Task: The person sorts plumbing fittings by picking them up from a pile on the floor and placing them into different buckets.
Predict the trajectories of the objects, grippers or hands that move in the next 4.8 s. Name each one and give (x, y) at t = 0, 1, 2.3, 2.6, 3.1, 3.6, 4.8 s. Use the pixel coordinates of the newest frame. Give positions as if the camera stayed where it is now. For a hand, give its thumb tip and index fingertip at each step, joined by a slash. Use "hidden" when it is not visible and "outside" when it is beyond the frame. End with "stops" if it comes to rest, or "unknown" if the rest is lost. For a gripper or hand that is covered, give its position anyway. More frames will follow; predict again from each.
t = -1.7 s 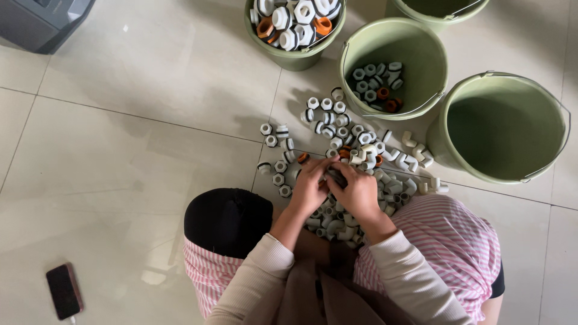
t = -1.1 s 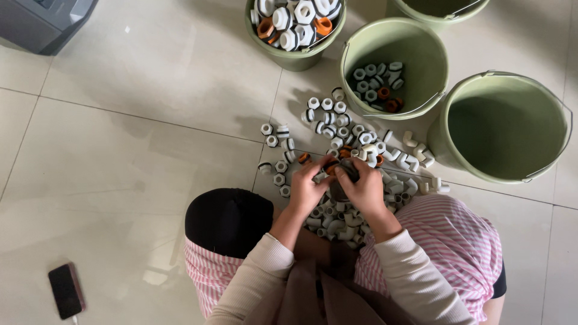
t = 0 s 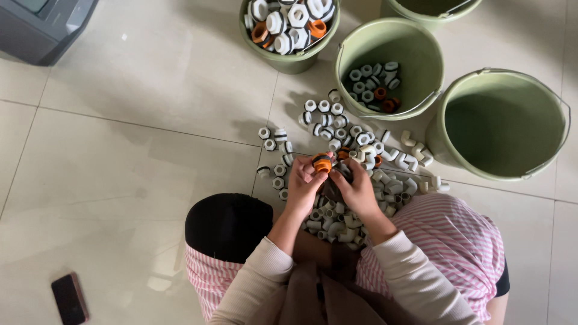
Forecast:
dark brown cloth: (338, 181) (341, 179) (339, 174) (338, 174) (332, 182) (336, 181) (369, 140)
orange fitting with black ring: (322, 164) (325, 164) (321, 165) (325, 171) (323, 168) (322, 166) (393, 67)
left hand: (329, 171)/(317, 161) (321, 168)/(324, 152) (315, 164)/(327, 149) (333, 160)/(333, 155) (318, 165)/(329, 158) (311, 163)/(314, 161) (313, 167)/(302, 149)
right hand: (332, 170)/(337, 171) (338, 164)/(340, 167) (333, 169)/(338, 163) (335, 166)/(344, 161) (327, 175)/(336, 171) (330, 172)/(337, 164) (395, 113)/(378, 109)

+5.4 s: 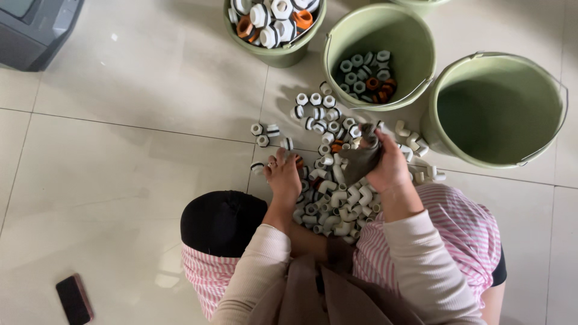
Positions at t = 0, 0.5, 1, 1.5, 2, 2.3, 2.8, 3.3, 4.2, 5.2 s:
dark brown cloth: (361, 158) (328, 187) (325, 185) (326, 178) (323, 191) (326, 189) (332, 173) (338, 176) (332, 180) (347, 168)
orange fitting with black ring: (297, 161) (306, 164) (313, 173) (313, 171) (314, 170) (320, 161) (315, 158) (318, 166) (315, 164) (325, 173)
left hand: (291, 162)/(294, 161) (310, 166)/(306, 154) (301, 161)/(321, 167) (308, 161)/(321, 163) (304, 161)/(318, 163) (307, 165)/(316, 152) (312, 161)/(311, 146) (320, 171)/(316, 155) (327, 177)/(317, 151) (335, 182)/(329, 159)
right hand: (380, 132)/(364, 127) (327, 173)/(344, 168) (316, 184)/(315, 173) (325, 177)/(331, 171) (317, 176)/(328, 170) (331, 162)/(329, 157) (333, 168)/(335, 151) (332, 171)/(337, 169) (333, 167)/(336, 161) (340, 161)/(342, 155)

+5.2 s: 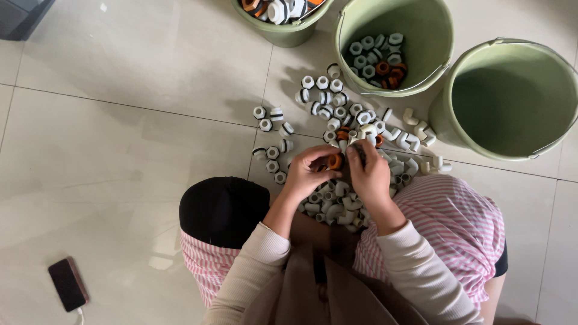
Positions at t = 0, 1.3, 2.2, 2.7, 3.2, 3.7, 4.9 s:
orange fitting with black ring: (334, 162) (330, 159) (332, 151) (331, 155) (328, 149) (333, 153) (328, 150)
left hand: (343, 171)/(338, 147) (323, 157)/(331, 142) (329, 161)/(333, 142) (334, 159)/(337, 138) (329, 156)/(332, 137) (334, 159)/(337, 140) (332, 156)/(328, 136)

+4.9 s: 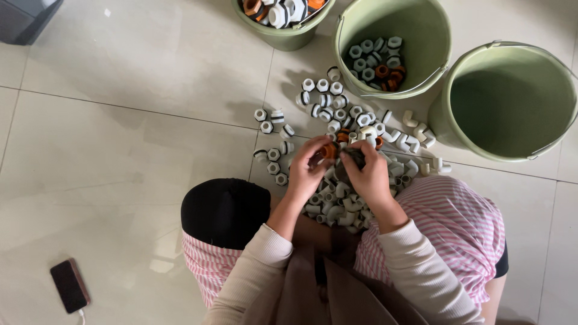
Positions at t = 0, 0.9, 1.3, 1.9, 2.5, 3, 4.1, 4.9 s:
orange fitting with black ring: (329, 151) (333, 159) (334, 152) (329, 159) (329, 154) (335, 166) (330, 167) (322, 154)
left hand: (333, 157)/(329, 138) (340, 168)/(333, 148) (335, 165)/(334, 143) (339, 165)/(333, 143) (337, 162)/(334, 138) (345, 174)/(341, 155) (341, 169)/(338, 152) (334, 158)/(328, 132)
right hand: (343, 153)/(348, 147) (343, 153)/(348, 146) (354, 147)/(355, 142) (336, 158)/(341, 149) (347, 148)/(348, 141) (342, 149)/(345, 142) (340, 154)/(345, 146) (337, 155)/(341, 148)

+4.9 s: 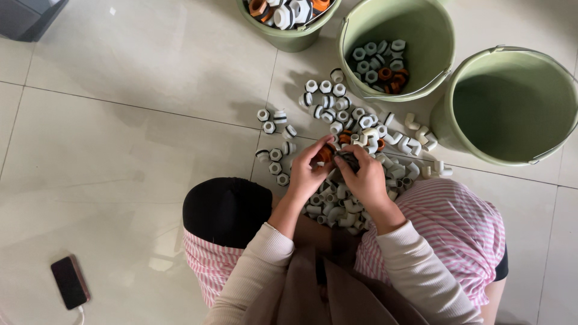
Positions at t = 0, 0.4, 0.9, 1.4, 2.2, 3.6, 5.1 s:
orange fitting with black ring: (324, 154) (331, 168) (324, 155) (326, 160) (326, 156) (340, 165) (319, 147)
left hand: (336, 159)/(331, 132) (337, 172)/(336, 141) (332, 157)/(329, 136) (336, 164)/(334, 141) (332, 163)/(333, 136) (338, 164)/(344, 150) (331, 155)/(321, 134)
right hand: (339, 156)/(343, 149) (339, 157)/(343, 151) (341, 156)/(347, 153) (339, 156)/(343, 150) (338, 156)/(343, 148) (352, 149)/(355, 141) (343, 149)/(346, 145)

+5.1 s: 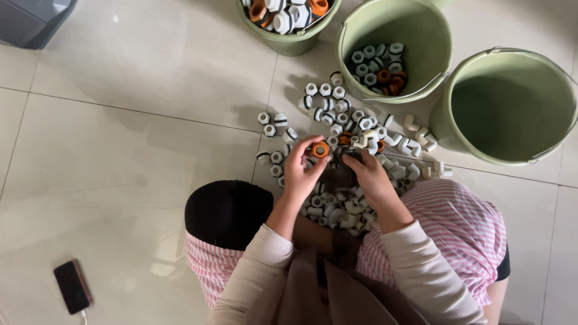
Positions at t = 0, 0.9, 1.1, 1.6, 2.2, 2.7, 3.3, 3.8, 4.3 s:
dark brown cloth: (340, 172) (347, 168) (350, 169) (348, 180) (349, 168) (348, 151) (378, 134) (381, 148) (370, 174)
orange fitting with black ring: (320, 150) (329, 165) (334, 164) (339, 156) (337, 155) (332, 156) (386, 79) (410, 58) (410, 58)
orange fitting with black ring: hidden hidden hidden (321, 170) hidden hidden hidden (324, 173) (329, 160)
left hand: (331, 157)/(321, 137) (319, 157)/(334, 148) (324, 161)/(338, 140) (341, 168)/(331, 135) (331, 158)/(339, 144) (325, 151)/(334, 146) (328, 162)/(330, 153) (315, 173)/(322, 171) (332, 167)/(324, 157)
right hand: (343, 151)/(346, 147) (344, 171)/(342, 155) (343, 168)/(342, 154) (346, 156)/(347, 160) (347, 155)/(351, 178) (336, 165)/(349, 149) (406, 110)/(382, 104) (404, 121)/(384, 116) (397, 155)/(379, 148)

